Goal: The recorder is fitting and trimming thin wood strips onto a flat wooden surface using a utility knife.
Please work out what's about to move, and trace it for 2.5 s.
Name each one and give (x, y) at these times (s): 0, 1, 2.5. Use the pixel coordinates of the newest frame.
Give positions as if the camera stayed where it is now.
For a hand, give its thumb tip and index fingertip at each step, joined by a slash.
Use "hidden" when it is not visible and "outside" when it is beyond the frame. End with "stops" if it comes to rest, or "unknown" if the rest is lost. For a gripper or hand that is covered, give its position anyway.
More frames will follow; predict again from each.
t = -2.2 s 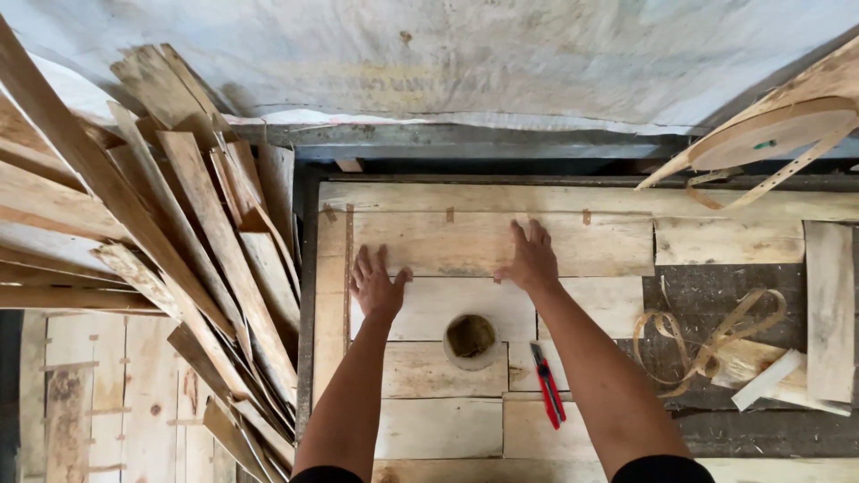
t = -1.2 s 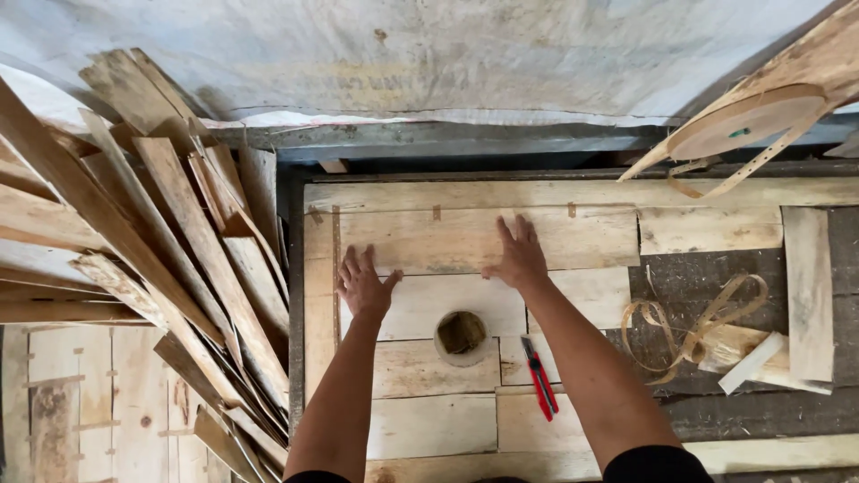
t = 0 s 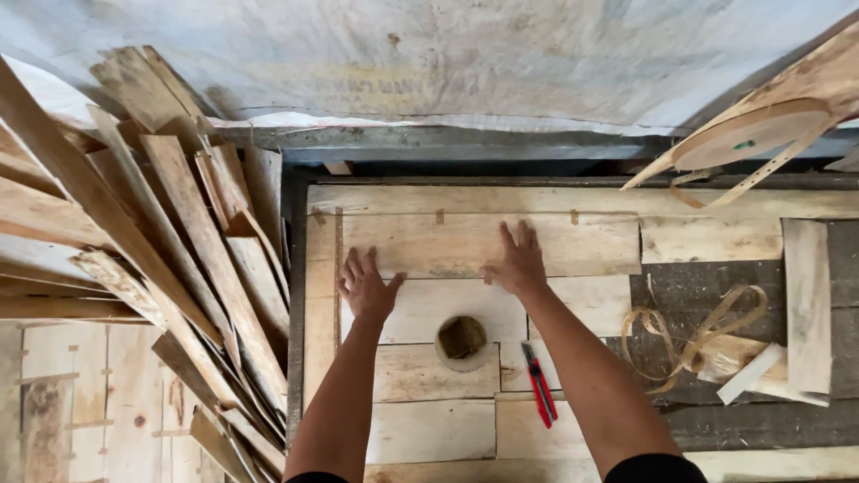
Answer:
left hand: (405, 276)/(368, 248) (406, 281)/(371, 247) (407, 291)/(382, 258)
right hand: (481, 272)/(503, 222) (486, 288)/(506, 224) (484, 287)/(504, 242)

